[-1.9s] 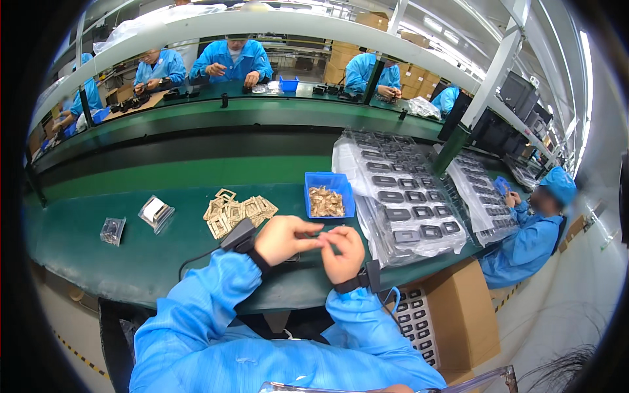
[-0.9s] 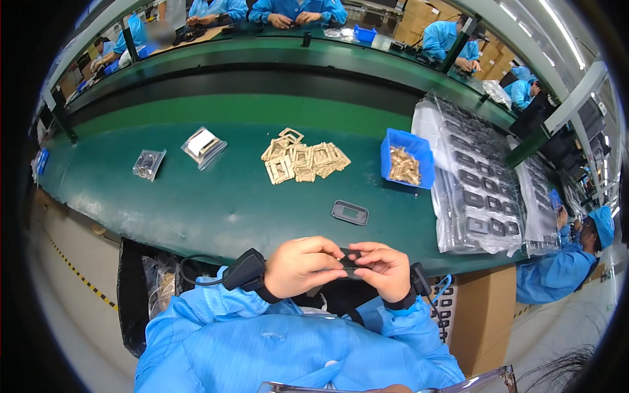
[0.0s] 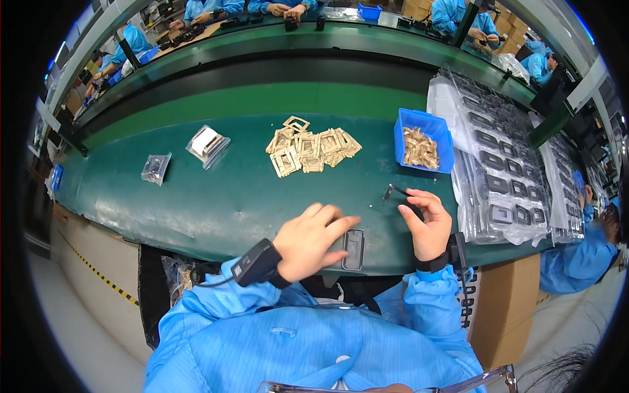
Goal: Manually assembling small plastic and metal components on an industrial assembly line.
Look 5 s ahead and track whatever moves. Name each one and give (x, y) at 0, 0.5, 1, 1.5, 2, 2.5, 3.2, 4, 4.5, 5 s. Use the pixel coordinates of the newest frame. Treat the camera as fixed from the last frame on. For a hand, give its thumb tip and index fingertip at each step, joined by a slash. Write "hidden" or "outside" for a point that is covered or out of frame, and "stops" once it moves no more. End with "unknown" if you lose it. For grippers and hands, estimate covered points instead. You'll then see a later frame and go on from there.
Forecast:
black plastic housing: (353, 250) (358, 234) (358, 238) (358, 238) (353, 239) (353, 241) (350, 243) (373, 168) (364, 160) (397, 192)
thin black adhesive gasket: (398, 194) (374, 217) (358, 232) (355, 233) (355, 236) (354, 238) hidden hidden hidden hidden
left hand: (350, 256)/(357, 226) (340, 253)/(340, 226) (340, 248)/(351, 229) (339, 246)/(350, 232) (347, 269)/(353, 252) (345, 229)/(346, 211) (349, 226)/(350, 219) (366, 158)/(364, 152) (357, 156)/(355, 151) (387, 186)/(387, 177)
right hand: (400, 210)/(409, 199) (383, 232)/(389, 220) (369, 244)/(370, 229) (369, 249)/(371, 229) (375, 232)/(377, 218) (366, 237)/(370, 224) (363, 228)/(368, 227) (384, 167)/(386, 163) (369, 181)/(374, 171) (388, 213)/(402, 197)

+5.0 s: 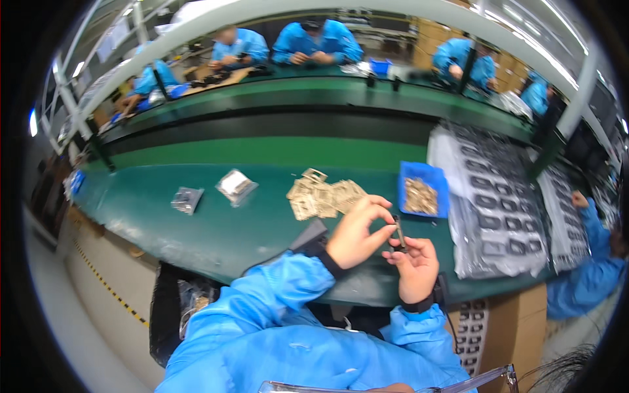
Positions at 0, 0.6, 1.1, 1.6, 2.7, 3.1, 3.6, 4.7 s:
black plastic housing: (398, 235) (418, 273) (427, 271) (425, 280) (411, 322) (412, 310) (404, 304) (402, 277)
left hand: (391, 231)/(391, 222) (419, 264)/(419, 257) (418, 201)/(418, 199) (429, 279)/(437, 258) (406, 328)/(414, 318) (405, 305)/(408, 297) (406, 297)/(390, 291) (396, 281)/(402, 273)
right hand: (392, 254)/(404, 240) (406, 296)/(423, 283) (431, 282)/(437, 270) (447, 283)/(439, 276) (421, 328)/(426, 320) (438, 303)/(419, 296) (440, 298)/(412, 288) (402, 298)/(414, 274)

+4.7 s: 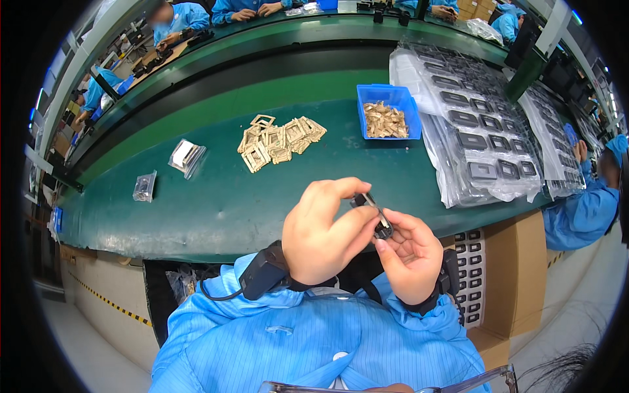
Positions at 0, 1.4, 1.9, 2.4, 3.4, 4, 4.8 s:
black plastic housing: (372, 215) (403, 197) (402, 194) (398, 195) (394, 197) (414, 200) (413, 198)
left hand: (366, 221)/(370, 210) (394, 219)/(402, 211) (370, 119)/(371, 115) (369, 125)/(370, 119) (359, 158)/(354, 155) (369, 166)/(367, 161) (362, 126)/(365, 121)
right hand: (379, 240)/(387, 208) (395, 227)/(405, 205) (403, 222)/(414, 194) (402, 217)/(410, 192) (398, 222)/(407, 195) (415, 222)/(426, 197) (415, 221)/(425, 196)

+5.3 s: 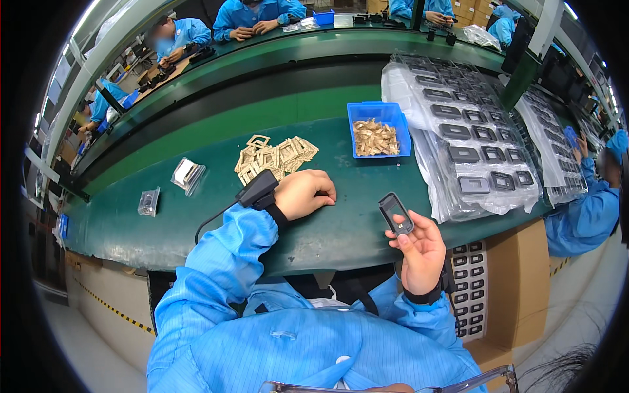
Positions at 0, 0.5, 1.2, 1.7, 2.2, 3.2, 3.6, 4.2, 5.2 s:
black plastic housing: hidden hidden (379, 223) (388, 245) (365, 249) (364, 247) (368, 247) (364, 248) (369, 237)
left hand: (331, 203)/(332, 198) (338, 193)/(339, 191) (362, 134)/(358, 131) (380, 259)/(393, 242) (364, 269)/(365, 258) (365, 267)/(367, 257) (367, 267)/(371, 259) (364, 267)/(367, 257) (370, 263)/(369, 252)

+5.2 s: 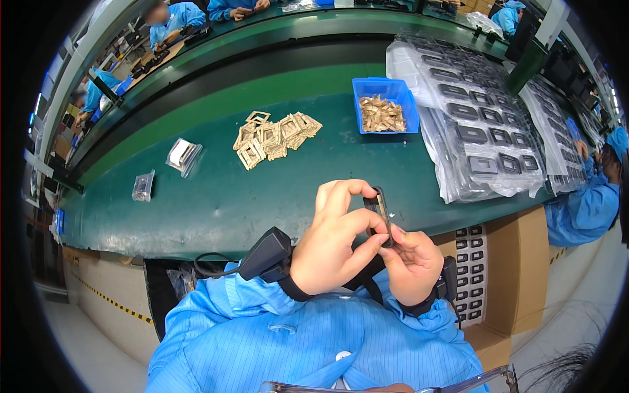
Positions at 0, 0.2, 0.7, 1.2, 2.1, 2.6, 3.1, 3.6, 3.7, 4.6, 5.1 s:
black plastic housing: (378, 216) (377, 217) (394, 207) (392, 210) (389, 215) (387, 215) (413, 229) (406, 253) (405, 254) (389, 243) (384, 252)
left hand: (380, 243)/(380, 232) (380, 240)/(380, 230) (350, 157)/(347, 149) (364, 110)/(365, 108) (367, 101)/(367, 98) (372, 108)/(373, 102) (398, 221)/(408, 205) (396, 257)/(402, 240) (393, 257)/(401, 241) (377, 236)/(382, 225) (383, 238)/(363, 237)
right hand: (381, 249)/(389, 232) (381, 250)/(389, 231) (393, 238)/(403, 217) (403, 223)/(406, 202) (394, 217)/(397, 201) (388, 220)/(394, 202) (418, 225)/(424, 215) (411, 254)/(420, 243) (410, 255)/(419, 245) (431, 221)/(408, 225) (418, 219)/(399, 234)

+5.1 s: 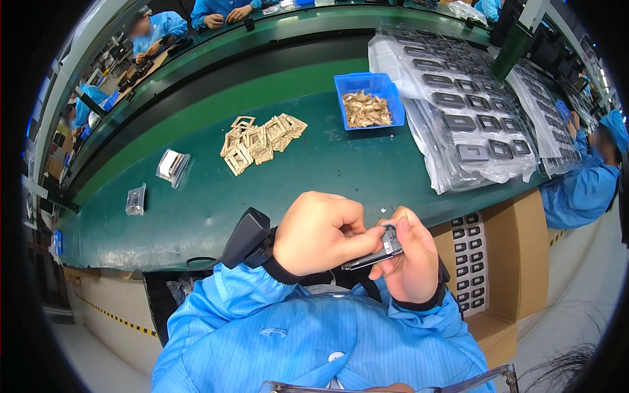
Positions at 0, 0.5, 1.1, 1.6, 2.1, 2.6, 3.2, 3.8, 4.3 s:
black plastic housing: (375, 250) (363, 257) (448, 44) hidden hidden hidden hidden hidden hidden
tan paper-backed adhesive gasket: hidden hidden hidden (241, 164) (241, 164) (244, 163) (294, 133) (347, 108) (377, 95)
left hand: (374, 235)/(353, 236) (364, 245)/(362, 240) (346, 200)/(358, 198) (359, 213)/(365, 214) (356, 205)/(364, 204) (243, 166)/(233, 157) (283, 125)/(285, 118) (336, 109)/(339, 97) (340, 98)/(339, 97)
right hand: (408, 214)/(390, 230) (377, 262)/(379, 238) (459, 46)/(461, 42) (421, 39)/(421, 39) (428, 41)/(433, 39) (334, 175)/(334, 173) (296, 121)/(291, 118) (350, 96)/(344, 103) (387, 88)/(385, 95)

